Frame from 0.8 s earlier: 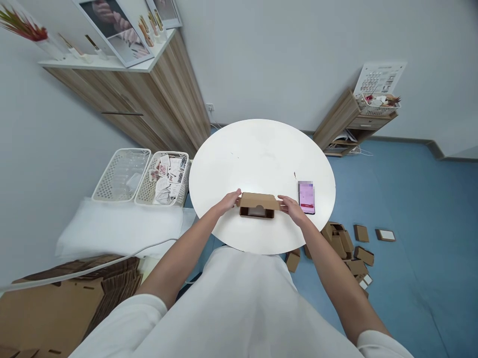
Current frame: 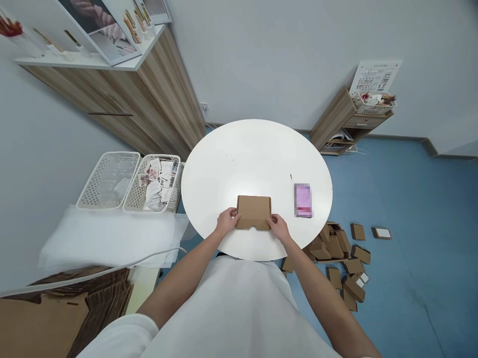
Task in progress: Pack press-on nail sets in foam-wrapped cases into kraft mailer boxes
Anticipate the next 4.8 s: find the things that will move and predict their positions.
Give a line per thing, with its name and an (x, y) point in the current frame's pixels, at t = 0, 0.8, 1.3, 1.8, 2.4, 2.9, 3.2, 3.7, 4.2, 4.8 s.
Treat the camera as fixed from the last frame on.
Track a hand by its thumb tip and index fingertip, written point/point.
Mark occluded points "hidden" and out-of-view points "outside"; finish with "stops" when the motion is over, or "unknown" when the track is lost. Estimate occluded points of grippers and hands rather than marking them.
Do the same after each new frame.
kraft mailer box: (253, 212) (255, 210) (259, 217) (257, 218) (257, 213) (256, 208) (255, 208) (253, 222) (253, 224) (257, 228)
left hand: (240, 214)/(238, 211) (242, 221)/(240, 210) (245, 233)/(247, 218) (239, 232)/(244, 217) (240, 218)/(242, 206) (240, 205)/(241, 201) (240, 206)/(241, 200) (238, 234)/(238, 223) (242, 232)/(234, 218) (242, 232)/(235, 220)
right hand: (269, 219)/(269, 216) (270, 228)/(270, 213) (279, 233)/(273, 219) (275, 238)/(270, 221) (276, 218)/(273, 209) (274, 208)/(272, 204) (272, 209)/(271, 204) (268, 239)/(268, 230) (270, 235)/(276, 228) (273, 232)/(278, 227)

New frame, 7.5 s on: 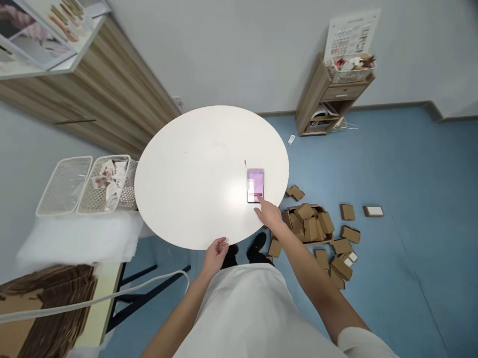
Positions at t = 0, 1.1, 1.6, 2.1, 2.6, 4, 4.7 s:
card of pink press-on nails: hidden hidden hidden hidden (109, 195) (102, 206) (137, 212)
left hand: (228, 245)/(226, 240) (138, 246)/(145, 238) (117, 257)/(123, 251) (96, 224)/(101, 219) (109, 199)/(113, 196) (95, 210)/(105, 207) (124, 221)/(128, 217)
right hand: (257, 209)/(259, 198) (178, 233)/(182, 220) (158, 233)/(157, 226) (140, 209)/(140, 204) (114, 194)/(114, 193) (104, 209)/(113, 211) (142, 211)/(152, 204)

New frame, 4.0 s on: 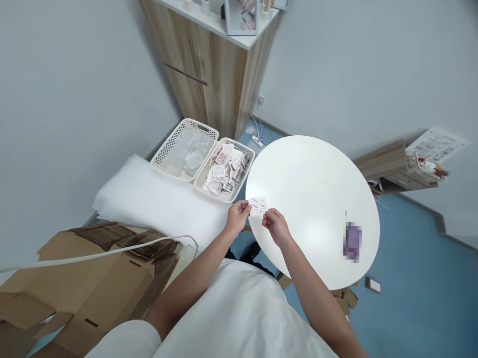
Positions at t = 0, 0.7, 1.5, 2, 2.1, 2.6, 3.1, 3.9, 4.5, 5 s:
card of pink press-on nails: (257, 205) (309, 237) (302, 228) (293, 224) (292, 222) (288, 220) (281, 220) (263, 198) (263, 195) (263, 193)
left hand: (252, 206)/(252, 204) (299, 241)/(303, 239) (298, 233)/(291, 226) (290, 227)/(285, 224) (289, 226)/(285, 224) (285, 227)/(281, 208) (276, 228)/(280, 209) (258, 203)/(261, 190) (259, 204)/(256, 191) (258, 202)/(255, 189)
right hand: (267, 212)/(268, 216) (322, 241)/(317, 233) (308, 245)/(314, 221) (298, 238)/(302, 216) (297, 237)/(299, 215) (293, 234)/(294, 213) (287, 232)/(288, 214) (268, 208)/(269, 195) (268, 205)/(273, 194) (268, 202)/(273, 192)

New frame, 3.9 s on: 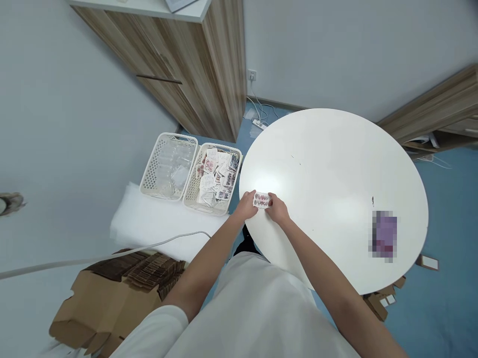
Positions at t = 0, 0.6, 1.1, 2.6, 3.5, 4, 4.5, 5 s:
left hand: (255, 208)/(257, 192) (256, 209)/(252, 194) (255, 207)/(251, 191) (232, 261)/(225, 248) (156, 193)/(150, 181) (161, 189)/(160, 182) (158, 189)/(158, 179) (159, 192)/(156, 178)
right hand: (268, 210)/(268, 195) (265, 210)/(271, 194) (264, 207)/(271, 192) (264, 246)/(258, 239) (180, 200)/(175, 195) (166, 195)/(172, 179) (166, 190)/(173, 176) (177, 191)/(186, 178)

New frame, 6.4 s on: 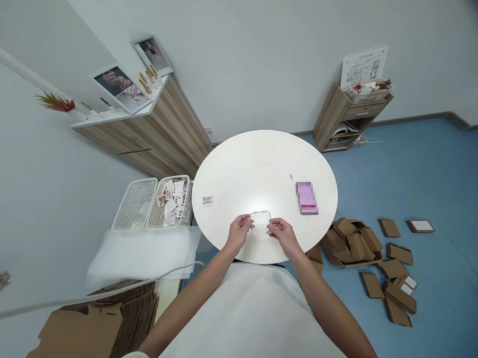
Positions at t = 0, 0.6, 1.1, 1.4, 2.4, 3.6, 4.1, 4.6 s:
clear hinged plastic case: (261, 222) (242, 221) (244, 237) (244, 240) (248, 230) (249, 223) (255, 226) (259, 219)
left hand: (251, 220)/(250, 217) (240, 222)/(245, 219) (237, 257)/(238, 219) (240, 258)/(242, 224) (245, 247)/(247, 218) (240, 234)/(241, 231) (248, 233)/(248, 231) (253, 226)/(255, 227)
right hand: (270, 225)/(270, 224) (247, 242)/(245, 229) (247, 252)/(246, 237) (247, 254)/(244, 234) (248, 242)/(250, 221) (262, 225)/(261, 218) (263, 238)/(263, 228) (268, 230)/(267, 220)

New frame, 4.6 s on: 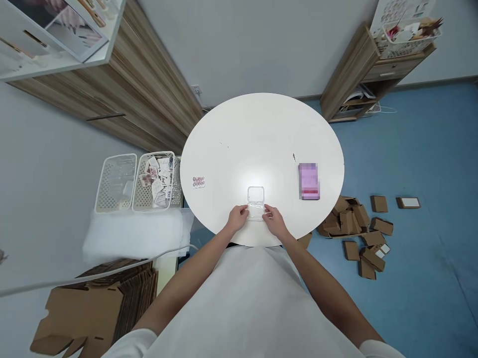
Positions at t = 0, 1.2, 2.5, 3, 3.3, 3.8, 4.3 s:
card of pink press-on nails: (199, 182) (199, 182) (200, 182) (202, 185) (206, 190) (249, 217) (256, 208)
left hand: (248, 212)/(251, 212) (243, 224)/(240, 212) (193, 189)/(196, 177) (194, 191)/(198, 177) (203, 199)/(203, 181) (243, 227)/(245, 207) (252, 217)/(254, 202)
right hand: (264, 216)/(264, 205) (270, 220)/(271, 209) (207, 189)/(208, 174) (208, 190)/(208, 176) (213, 199)/(213, 179) (256, 226)/(255, 207) (263, 217)/(261, 201)

